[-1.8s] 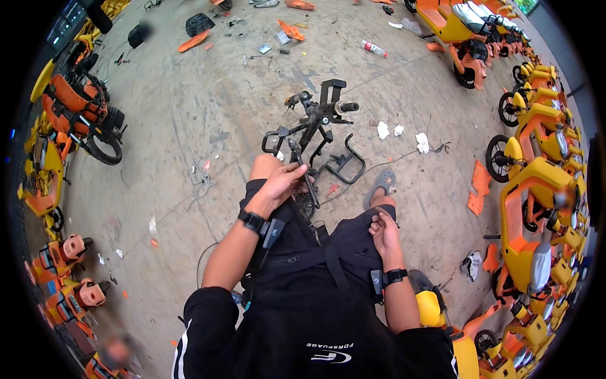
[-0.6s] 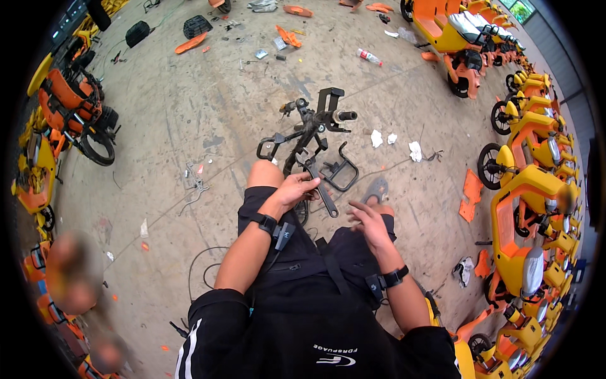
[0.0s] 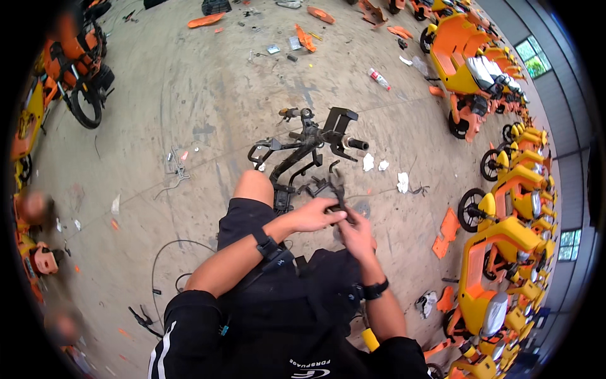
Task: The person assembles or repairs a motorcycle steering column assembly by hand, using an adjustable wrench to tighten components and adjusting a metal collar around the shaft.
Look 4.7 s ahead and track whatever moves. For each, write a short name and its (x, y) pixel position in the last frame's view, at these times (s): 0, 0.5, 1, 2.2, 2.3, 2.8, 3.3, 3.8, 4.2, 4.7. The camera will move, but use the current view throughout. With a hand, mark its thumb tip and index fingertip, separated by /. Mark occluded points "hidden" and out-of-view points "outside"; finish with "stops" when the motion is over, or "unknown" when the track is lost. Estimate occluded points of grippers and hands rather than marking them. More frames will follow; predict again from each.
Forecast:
black adjustable wrench: (342, 201) (398, 184) (385, 177) (371, 151) (375, 154) (374, 153) (375, 158) (374, 165) (386, 187) (365, 164)
left hand: (344, 215)/(345, 211) (360, 186)/(361, 189) (359, 184)/(349, 166) (353, 194)/(355, 195) (357, 197)/(358, 199) (354, 199)/(356, 201) (357, 202)/(358, 203) (349, 199)/(352, 200) (333, 151)/(333, 149) (336, 153)/(334, 144)
right hand: (338, 217)/(337, 208) (390, 199)/(395, 191) (381, 178)/(385, 168) (370, 160)/(373, 142) (373, 163)/(376, 143) (370, 162)/(373, 143) (368, 164)/(370, 151) (369, 171)/(372, 162) (383, 185)/(377, 190) (348, 167)/(350, 155)

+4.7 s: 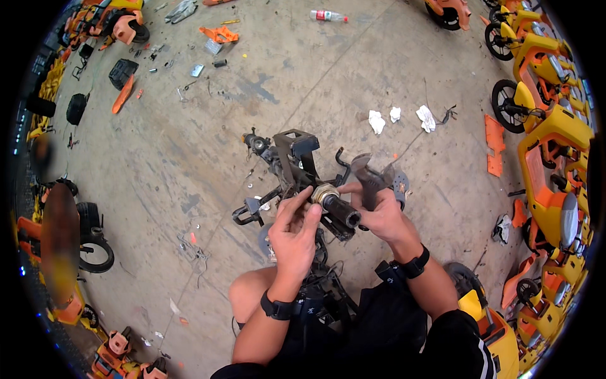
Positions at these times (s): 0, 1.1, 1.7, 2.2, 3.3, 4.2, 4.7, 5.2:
black adjustable wrench: (370, 189) (368, 213) (368, 214) (368, 212) (372, 217) (371, 229) (372, 216) (374, 222)
left hand: (319, 207)/(309, 190) (324, 208)/(315, 192) (330, 218)/(316, 196) (325, 215)/(316, 197) (320, 210)/(314, 195) (322, 219)/(314, 198) (329, 223)/(312, 199) (323, 222)/(310, 198)
right hand: (347, 210)/(343, 186) (335, 219)/(335, 193) (351, 218)/(334, 191) (341, 218)/(337, 192) (341, 221)/(334, 195) (340, 224)/(326, 201) (351, 209)/(327, 194) (342, 220)/(326, 199)

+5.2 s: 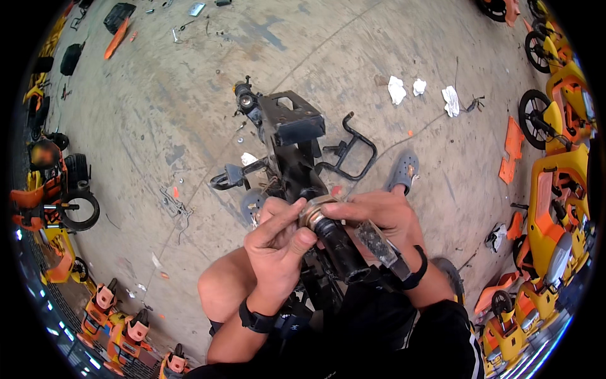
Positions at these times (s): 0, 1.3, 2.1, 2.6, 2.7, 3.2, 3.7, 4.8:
black adjustable wrench: (382, 248) (381, 257) (414, 239) (415, 240) (409, 245) (411, 230) (410, 246) (410, 249)
metal collar nut: (316, 211) (322, 212) (338, 208) (342, 207) (338, 210) (336, 208) stops
left hand: (314, 237)/(301, 198) (319, 235)/(308, 200) (332, 232)/(320, 197) (334, 233)/(324, 197) (333, 236)/(323, 201) (328, 232)/(319, 198) (329, 233)/(318, 196) (320, 227)/(316, 196)
right hand: (340, 231)/(324, 205) (348, 234)/(331, 207) (346, 230)/(347, 207) (351, 223)/(355, 200) (356, 217)/(352, 194) (350, 225)/(346, 200) (358, 235)/(356, 198) (351, 242)/(340, 201)

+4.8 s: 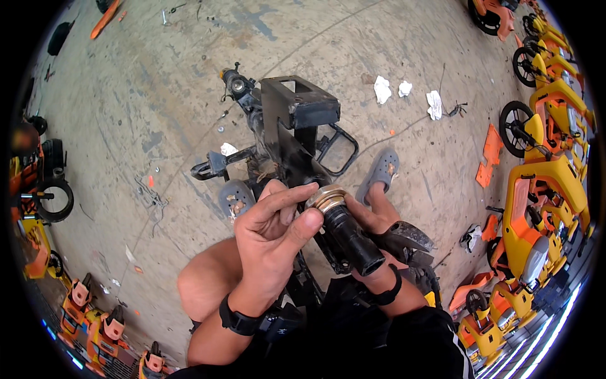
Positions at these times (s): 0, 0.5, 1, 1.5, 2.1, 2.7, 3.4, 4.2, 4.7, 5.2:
black adjustable wrench: (405, 243) (403, 227) (402, 239) (397, 239) (399, 224) (392, 242) (385, 245) (378, 195) (367, 185) (364, 190)
metal collar nut: (329, 199) (322, 201) (324, 201) (323, 201) (314, 200) (317, 202) (313, 201) (280, 199) (284, 204) (285, 206)
left hand: (320, 219)/(314, 187) (319, 227)/(308, 189) (316, 224)/(306, 188) (313, 220)/(306, 189) (310, 224)/(294, 185) (307, 223)/(300, 189) (296, 221)/(293, 187) (281, 222)/(266, 181) (309, 259)/(269, 183) (321, 279)/(266, 179)
right hand: (345, 235)/(336, 193) (357, 218)/(333, 198) (341, 226)/(329, 196) (341, 233)/(330, 200) (355, 222)/(335, 193) (341, 223)/(327, 200) (331, 228)/(319, 201) (377, 223)/(379, 173) (371, 204)/(363, 162) (373, 212)/(366, 166)

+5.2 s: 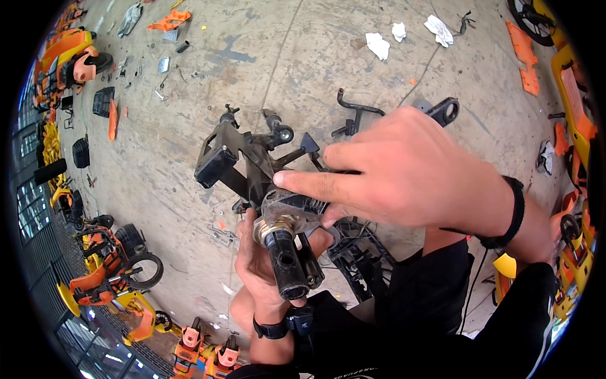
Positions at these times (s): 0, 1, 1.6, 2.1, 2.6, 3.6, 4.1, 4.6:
black adjustable wrench: (312, 199) (312, 206) (310, 196) (314, 198) (318, 196) (318, 198) (340, 214) (326, 188)
metal collar nut: (275, 227) (276, 225) (280, 220) (282, 220) stops
left hand: (316, 287)/(263, 206) (329, 296)/(264, 201) (332, 292)/(275, 203) (336, 257)/(268, 208) (332, 271)/(262, 203) (332, 282)/(264, 205) (335, 295)/(268, 199) (331, 295)/(267, 198)
right hand: (343, 213)/(295, 179) (347, 220)/(302, 183) (341, 203)/(284, 176) (341, 216)/(306, 173) (338, 224)/(304, 174) (338, 224)/(303, 174) (337, 245)/(326, 185) (346, 216)/(305, 169)

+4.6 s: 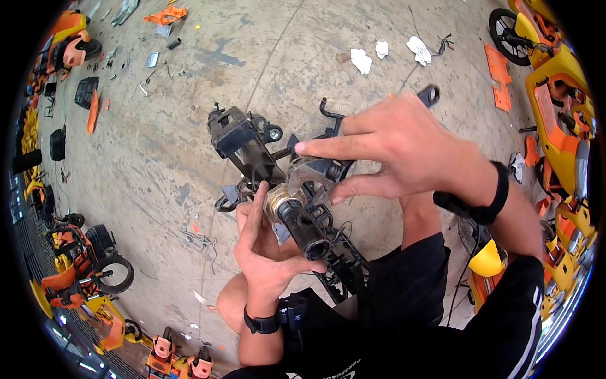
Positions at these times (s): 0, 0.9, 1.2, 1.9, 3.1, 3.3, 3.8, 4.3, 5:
black adjustable wrench: (330, 169) (322, 174) (327, 182) (338, 202) (434, 243) (392, 198) (368, 152) (370, 175) (382, 170)
metal collar nut: (284, 200) (284, 205) (281, 206) (278, 202) (289, 146) (278, 167) (303, 170) (300, 173) (292, 182)
left hand: (332, 274)/(265, 185) (335, 276)/(265, 187) (326, 247)/(260, 191) (333, 273)/(263, 187) (272, 158)/(267, 145) (268, 178)/(263, 156) (300, 190)/(282, 166) (297, 189)/(281, 168) (298, 202)/(279, 174)
right hand: (347, 196)/(314, 150) (342, 195)/(300, 157) (340, 206)/(313, 160) (327, 228)/(331, 173) (412, 259)/(405, 250) (369, 188)/(361, 180) (337, 163)/(319, 146) (341, 170)/(310, 151) (359, 171)/(332, 141)

